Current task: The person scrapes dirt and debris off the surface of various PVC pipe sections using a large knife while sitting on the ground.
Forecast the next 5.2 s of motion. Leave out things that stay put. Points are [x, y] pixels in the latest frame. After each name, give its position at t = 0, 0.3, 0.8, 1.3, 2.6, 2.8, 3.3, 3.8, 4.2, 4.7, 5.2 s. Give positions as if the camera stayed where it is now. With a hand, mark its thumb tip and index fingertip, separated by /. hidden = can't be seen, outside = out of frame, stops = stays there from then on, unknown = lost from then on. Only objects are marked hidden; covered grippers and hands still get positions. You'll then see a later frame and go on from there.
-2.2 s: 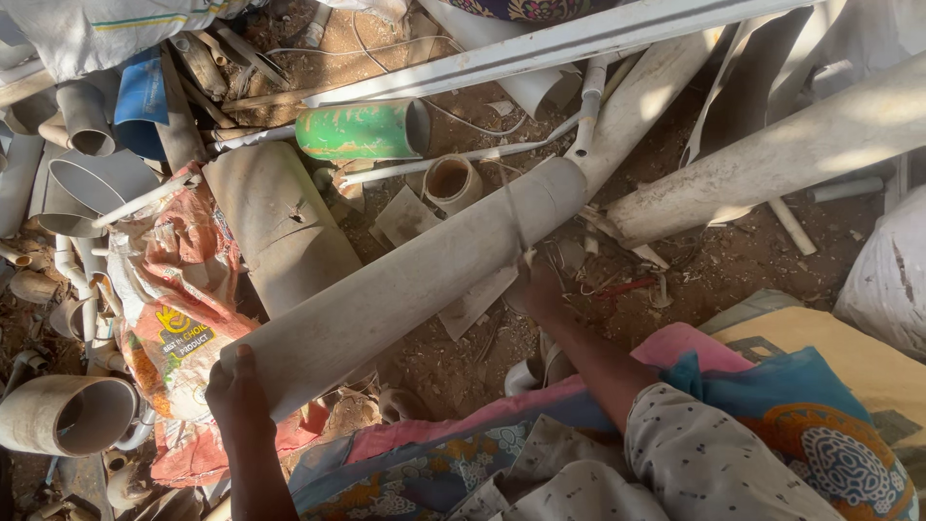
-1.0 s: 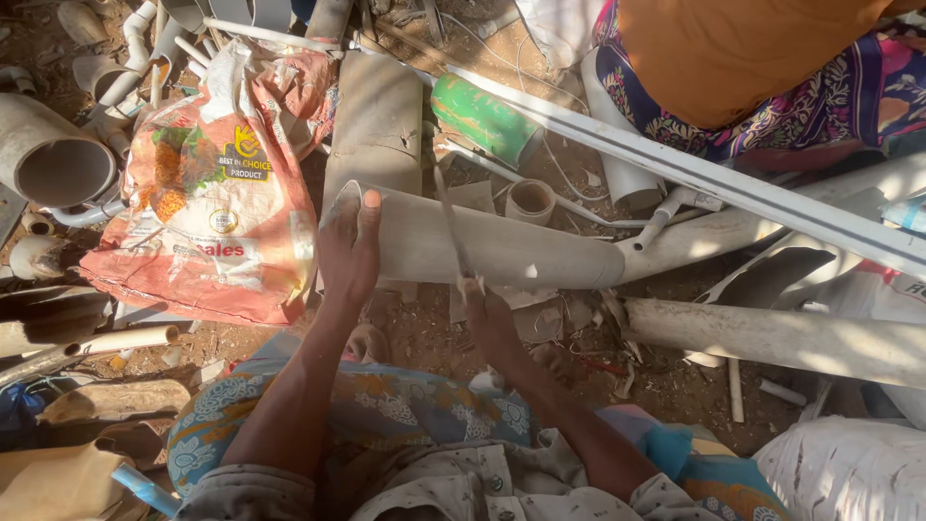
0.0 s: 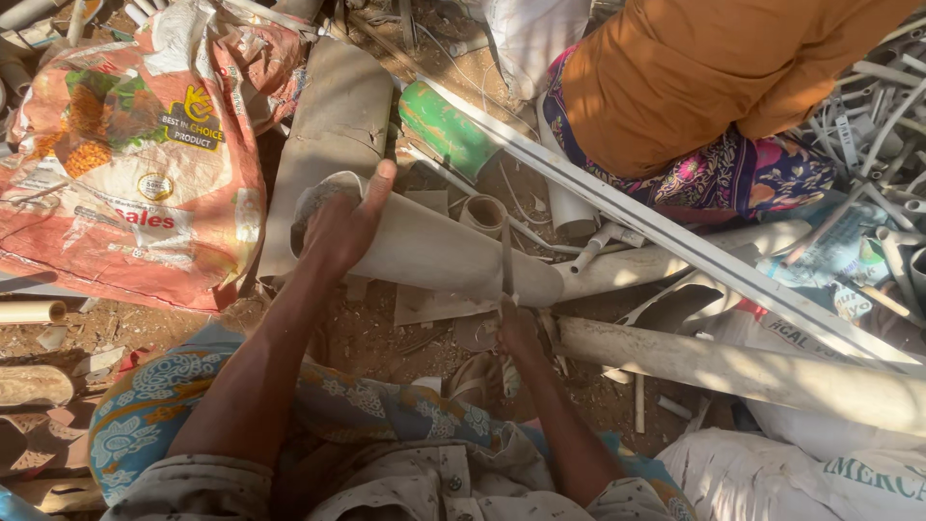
gray PVC pipe with broken end: [431, 250] [473, 237] [447, 234] [414, 240] [468, 238] [457, 234] [470, 245] [481, 256] [458, 254] [451, 246] [483, 243]
large knife with cloth-wrapped handle: [508, 282] [453, 232] [438, 223] [398, 244] [428, 251] [479, 249] [445, 253] [402, 279] [488, 269] [511, 280] [542, 295]
left hand: [384, 169]/[361, 212] [418, 196]/[401, 214] [423, 211]/[411, 201] [356, 153]/[360, 194] [357, 162]/[370, 161] [360, 153]/[361, 157] [368, 149]/[374, 171] [352, 145]/[380, 193] [364, 159]/[374, 183] [385, 175]/[361, 198] [389, 169]/[351, 170]
right hand: [502, 291]/[492, 316] [465, 269]/[463, 290] [446, 261]/[441, 293] [411, 273]/[419, 303] [434, 274]/[437, 277] [460, 270]/[456, 284] [432, 279]/[428, 304] [416, 312]/[419, 309] [474, 285]/[473, 309] [494, 289]/[484, 307] [492, 289]/[485, 308]

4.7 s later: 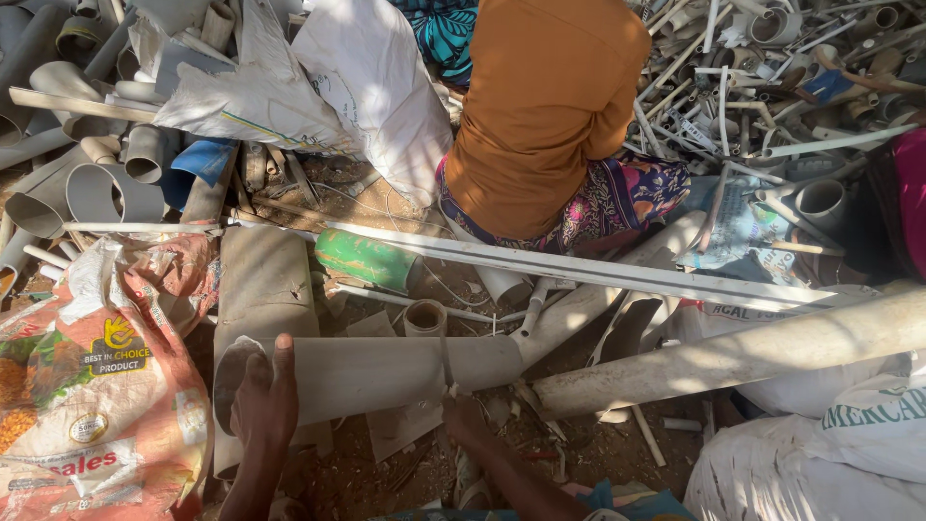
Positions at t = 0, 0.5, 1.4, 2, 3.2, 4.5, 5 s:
gray PVC pipe with broken end: [369, 375] [401, 359] [386, 364] [417, 327] [416, 348] [390, 362] [391, 366]
large knife with cloth-wrapped handle: [449, 376] [487, 377] [514, 363] [502, 361] [378, 389] [455, 381] [461, 364]
left hand: [280, 341]/[272, 364] [282, 333]/[253, 345] [238, 366]/[239, 379] [321, 354]/[309, 370] [299, 345]/[308, 352] [313, 323]/[309, 351] [292, 338]/[302, 362]
right hand: [435, 393]/[434, 412] [438, 391]/[440, 412] [475, 383]/[479, 376] [493, 371]/[491, 387] [400, 398]/[404, 400] [438, 390]/[444, 417] [448, 374]/[450, 379]

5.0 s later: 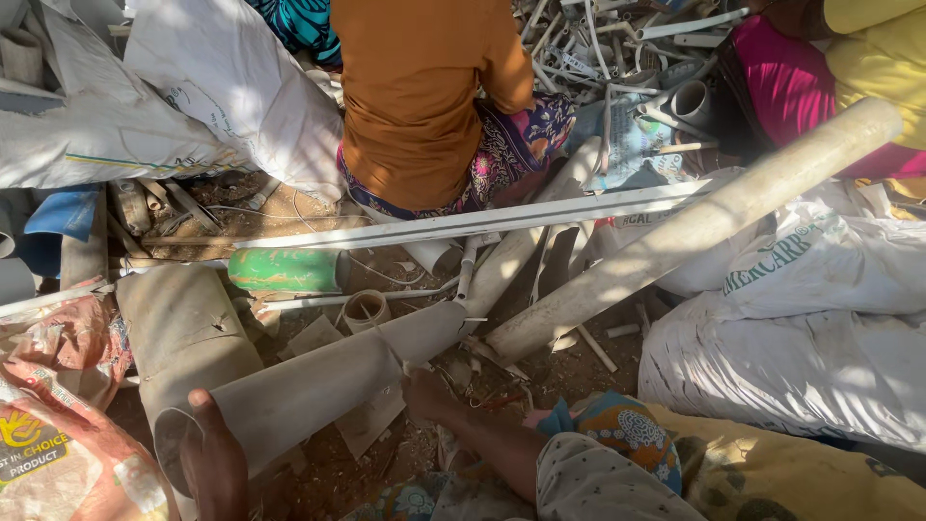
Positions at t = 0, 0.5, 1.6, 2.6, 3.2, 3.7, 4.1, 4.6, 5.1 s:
gray PVC pipe with broken end: [318, 388] [330, 388] [320, 371] [318, 378] [321, 362] [330, 364] [341, 354] [334, 361] [335, 364]
large knife with cloth-wrapped handle: [399, 365] [424, 364] [428, 359] [420, 352] [400, 335] [407, 352] [282, 421] [266, 408] [290, 394]
left hand: [195, 389]/[222, 408] [183, 393]/[188, 414] [187, 376]/[205, 395] [224, 386]/[226, 423] [165, 382]/[175, 385] [206, 395]/[222, 418] [206, 399]/[236, 403] [217, 396]/[248, 402] [221, 396]/[238, 389]
right hand: [388, 378]/[392, 382] [410, 392]/[409, 390] [412, 377]/[417, 389] [410, 363]/[416, 386] [390, 347]/[393, 374] [385, 365]/[390, 373] [287, 429]/[291, 417] [280, 431]/[291, 430] [313, 411]/[327, 434]

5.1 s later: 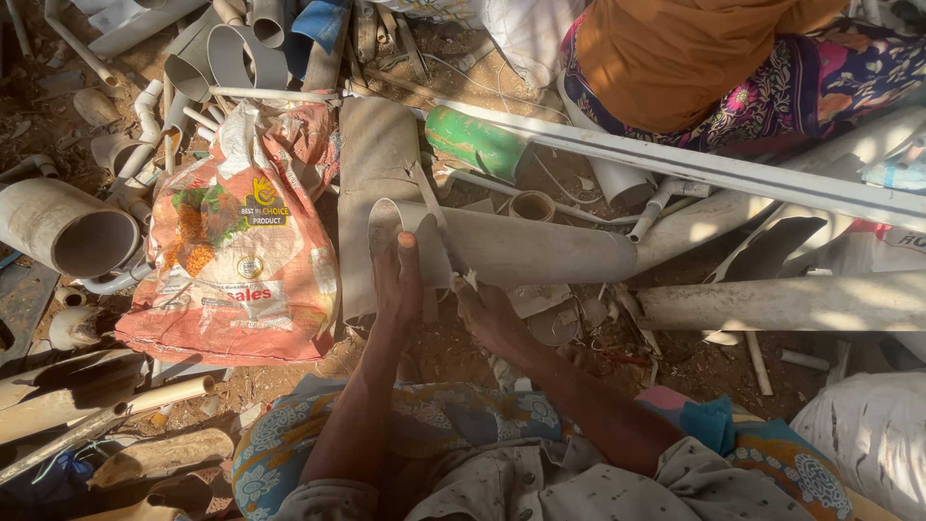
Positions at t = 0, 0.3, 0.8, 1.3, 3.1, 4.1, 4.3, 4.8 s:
gray PVC pipe with broken end: [503, 249] [496, 254] [507, 255] [497, 248] [456, 259] [454, 263] [480, 265] [468, 258]
large knife with cloth-wrapped handle: [453, 260] [550, 277] [549, 265] [538, 268] [474, 286] [530, 282] [412, 285] [482, 260]
left hand: [405, 240]/[414, 240] [394, 235]/[408, 242] [372, 221]/[381, 235] [384, 228]/[396, 257] [361, 215]/[369, 240] [364, 220]/[343, 220] [372, 231]/[351, 222] [384, 250]/[399, 245]
right hand: [468, 284]/[473, 309] [532, 282]/[528, 315] [535, 272]/[527, 299] [533, 279]/[529, 299] [505, 290]/[508, 296] [509, 285]/[506, 312] [424, 301]/[430, 308] [480, 291]/[480, 311]

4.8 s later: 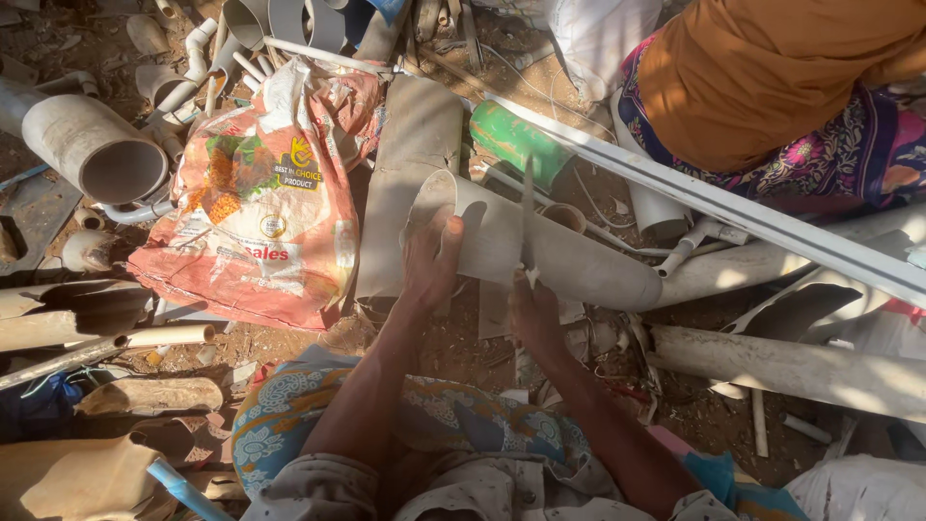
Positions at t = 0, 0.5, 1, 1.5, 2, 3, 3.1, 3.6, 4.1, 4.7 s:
gray PVC pipe with broken end: [528, 246] [549, 247] [563, 255] [575, 243] [553, 256] [582, 250] [560, 251] [530, 253] [531, 244] [511, 261]
large knife with cloth-wrapped handle: [527, 253] [599, 287] [615, 302] [622, 294] [607, 301] [527, 244] [588, 269] [581, 281] [529, 286] [590, 301]
left hand: [453, 220]/[459, 220] [466, 224]/[462, 231] [447, 206]/[443, 221] [461, 225]/[456, 233] [440, 198]/[429, 223] [474, 236]/[459, 225] [463, 218]/[443, 215] [421, 205]/[408, 218] [415, 205]/[407, 225] [391, 216]/[375, 236]
right hand: [519, 283]/[513, 303] [585, 292]/[573, 324] [579, 295]/[577, 304] [579, 295]/[588, 297] [591, 304]/[580, 325] [534, 269]/[535, 283] [586, 284]/[584, 305] [582, 297]/[581, 313] [541, 304]/[541, 305] [585, 316]/[581, 332]

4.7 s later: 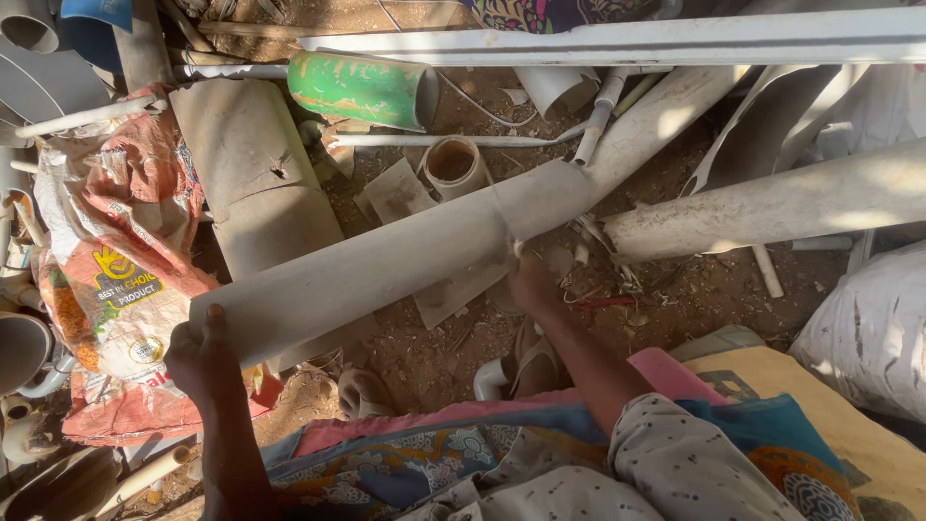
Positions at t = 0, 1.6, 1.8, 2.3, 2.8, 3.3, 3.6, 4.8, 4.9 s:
large knife with cloth-wrapped handle: [512, 242] [869, 265] outside outside [867, 242] [860, 245] [618, 258] [537, 252] [497, 269]
dirty off-white PVC pipe: [709, 80] [709, 80] [709, 80] [694, 84] [690, 86] [492, 251] [435, 356] [405, 331] [400, 329]
left hand: [215, 305]/[217, 331] [200, 30]/outside [445, 163]/[437, 145] [570, 198]/[555, 194] [549, 201]/[550, 211] [290, 301]/[297, 305] [186, 345]/[203, 325] [171, 313]/[224, 325] [184, 310]/[225, 321]
right hand: [512, 263]/[519, 277] [818, 311]/[798, 272] [896, 318]/[921, 266] [880, 320]/[877, 268] [824, 302]/[812, 260] [833, 286]/[795, 250] [628, 295]/[632, 274] [519, 276]/[533, 269] [491, 298]/[503, 288]

